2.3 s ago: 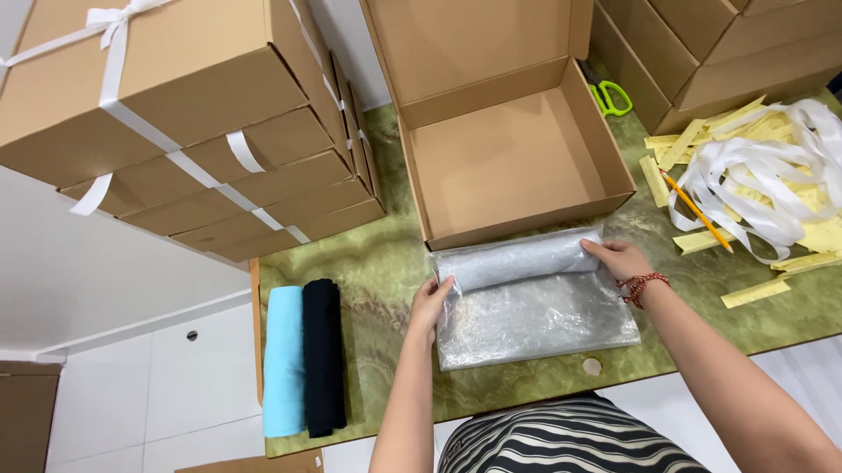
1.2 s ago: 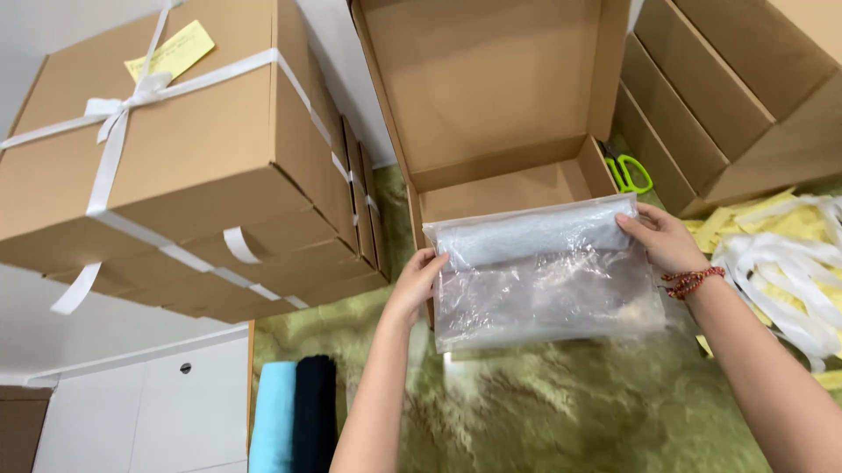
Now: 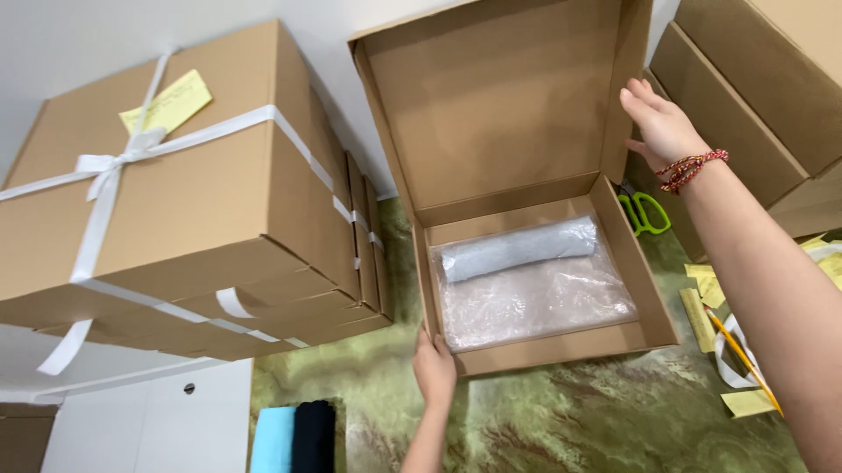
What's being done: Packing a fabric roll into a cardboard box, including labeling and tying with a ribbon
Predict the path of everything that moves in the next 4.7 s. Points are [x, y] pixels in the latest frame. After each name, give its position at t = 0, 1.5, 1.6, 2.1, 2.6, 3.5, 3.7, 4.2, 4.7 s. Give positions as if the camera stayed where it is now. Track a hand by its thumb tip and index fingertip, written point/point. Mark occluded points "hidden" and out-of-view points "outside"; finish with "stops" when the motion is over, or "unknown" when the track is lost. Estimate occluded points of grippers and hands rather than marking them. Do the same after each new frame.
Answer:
brown cardboard mailer box: [524, 230] [537, 295] [541, 297] [544, 303] [539, 304] [540, 314] [551, 317] [593, 322] [587, 320]
left hand: [434, 335]/[424, 322] [396, 376]/[407, 355] [405, 383]/[412, 359] [424, 400]/[428, 413] [432, 395]/[412, 388] [419, 369]/[408, 334] [404, 370]/[397, 329] [316, 411]/[356, 339] [323, 414]/[350, 339]
right hand: [623, 94]/[627, 86] [713, 405]/[735, 367] [702, 416]/[732, 361] [691, 397]/[695, 379] [659, 388]/[680, 374] [666, 342]/[661, 304] [707, 344]/[681, 297] outside outside

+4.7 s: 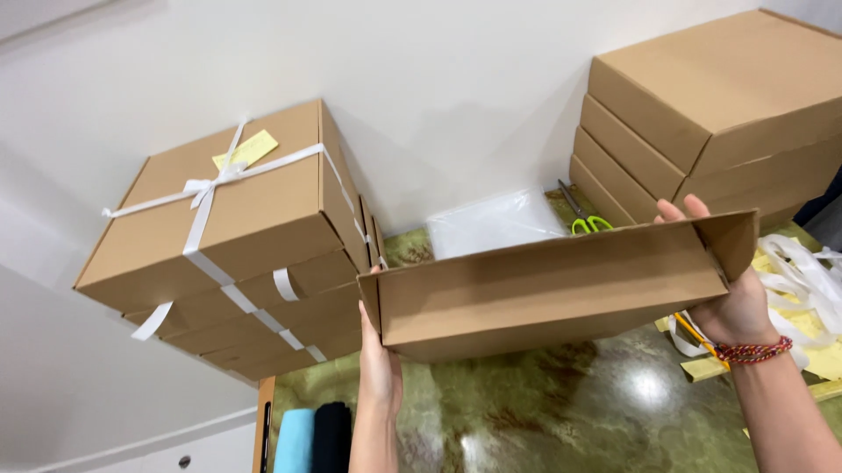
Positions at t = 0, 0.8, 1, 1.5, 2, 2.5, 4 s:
brown cardboard mailer box: [553, 292] [538, 311] [540, 314] [536, 310] [538, 309] [544, 308] [540, 320]
left hand: [360, 304]/[374, 271] [378, 304]/[385, 284] [379, 304]/[389, 287] [375, 305]/[403, 290] [375, 308]/[401, 293] [377, 308]/[399, 289] [366, 318]/[394, 291]
right hand: [722, 231]/[686, 199] [690, 235]/[658, 225] [685, 242]/[655, 243] [676, 238]/[646, 240] [683, 239]/[647, 240] [693, 235]/[647, 229] [708, 247]/[669, 253]

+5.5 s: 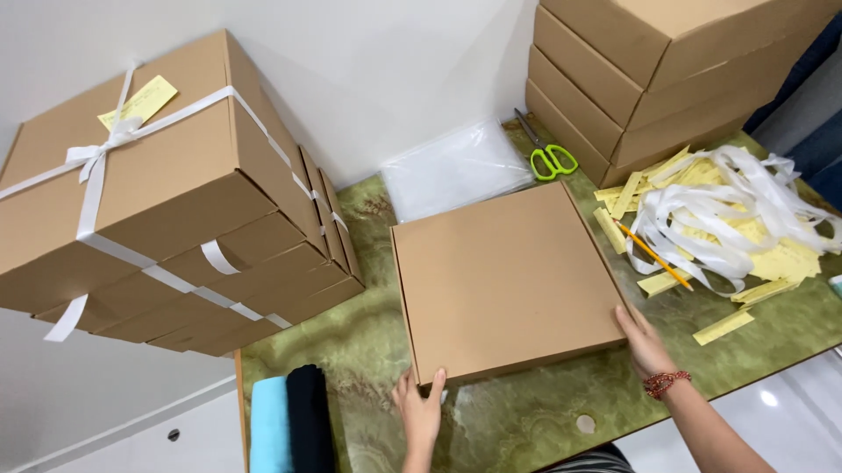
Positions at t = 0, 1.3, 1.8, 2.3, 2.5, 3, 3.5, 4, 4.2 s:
long white ribbon: hidden [725, 247] [793, 199] [704, 268] [636, 394] outside outside outside outside
left hand: [441, 372]/[419, 364] [743, 279]/[748, 266] [810, 198]/[793, 202] [788, 281]/[793, 290] outside outside outside outside outside
right hand: [615, 308]/[625, 300] [786, 293]/[791, 318] [780, 268]/[767, 247] [741, 258]/[775, 193] [701, 282]/[724, 225] [717, 309]/[690, 300] [605, 418]/[586, 405] outside outside

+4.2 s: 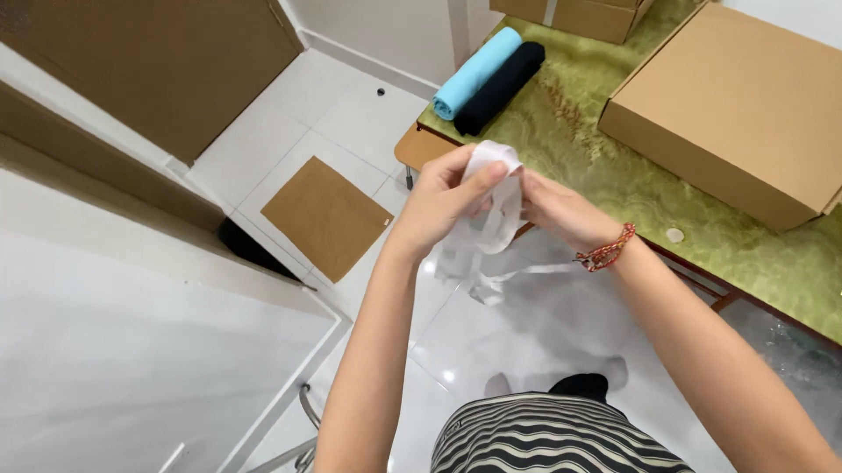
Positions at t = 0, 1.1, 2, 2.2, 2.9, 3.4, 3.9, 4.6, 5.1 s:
long white ribbon: [493, 210] [544, 129] [563, 149] [560, 157] [636, 195] [750, 170] [750, 116] [746, 107] [738, 113]
left hand: [504, 164]/[503, 172] [533, 130]/[547, 146] [508, 142]/[519, 154] [558, 124]/[540, 163] [577, 195]/[565, 203] [628, 128]/[621, 134] [639, 56]/[627, 62] [643, 51]/[639, 58] [642, 57]/[639, 65]
right hand: [516, 181]/[490, 167] [531, 131]/[537, 140] [563, 138]/[568, 152] [559, 142]/[570, 157] [702, 190]/[714, 214] outside outside outside outside

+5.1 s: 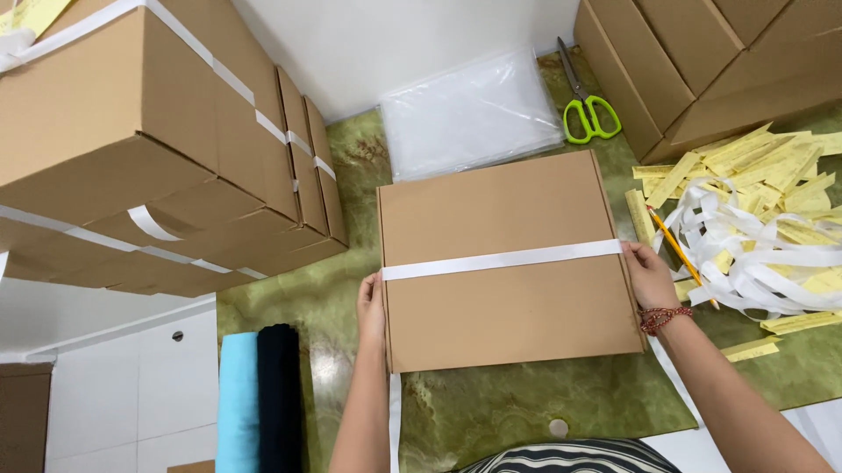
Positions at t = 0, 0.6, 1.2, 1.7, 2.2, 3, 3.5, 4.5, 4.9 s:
brown cardboard mailer box: [504, 260] [516, 284] [533, 270] [524, 251] [527, 254] [536, 262] stops
long white ribbon: [501, 260] [510, 273] [383, 384] [386, 387] [418, 393] [520, 311] [529, 306] [531, 318] [520, 312]
left hand: [381, 274]/[385, 275] [382, 304]/[386, 305] [347, 313]/[352, 300] [349, 311]/[357, 326] [377, 344]/[385, 345] [524, 320]/[514, 311] [538, 312]/[539, 314] [523, 333]/[526, 303] [506, 313]/[511, 305]
right hand: [621, 243]/[616, 243] [634, 256]/[627, 251] [640, 223]/[632, 215] [659, 210]/[657, 208] [635, 245]/[629, 260] [519, 303]/[525, 308] [515, 310]/[516, 305] [541, 348]/[523, 302] [534, 316]/[526, 299]

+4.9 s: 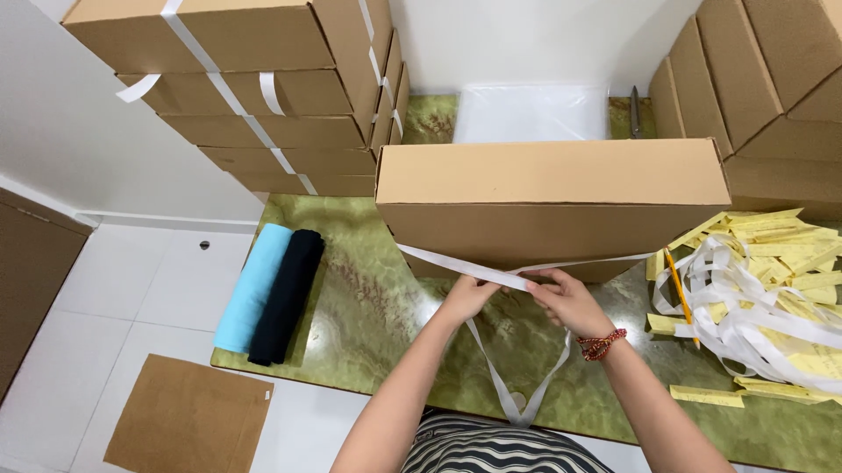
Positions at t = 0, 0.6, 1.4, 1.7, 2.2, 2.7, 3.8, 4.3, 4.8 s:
brown cardboard mailer box: [547, 213] [547, 213] [547, 213] [547, 213] [547, 213] [547, 213] [547, 211] [549, 212] [537, 172]
long white ribbon: [518, 281] [511, 270] [514, 266] [515, 268] [522, 268] [516, 256] [516, 253] [515, 257] [505, 235]
left hand: [505, 279]/[513, 275] [501, 275]/[511, 286] outside [563, 154]/[556, 183] [551, 250]/[533, 252] [541, 164]/[525, 167] [552, 184]/[543, 146] [540, 221]/[544, 141] [493, 170]/[502, 71]
right hand: [529, 284]/[527, 273] [521, 272]/[520, 276] [518, 276]/[534, 293] [523, 275]/[525, 285] [523, 276]/[523, 284] [515, 263]/[509, 262] [504, 265]/[496, 267] [494, 279]/[489, 278] [525, 269]/[521, 272]

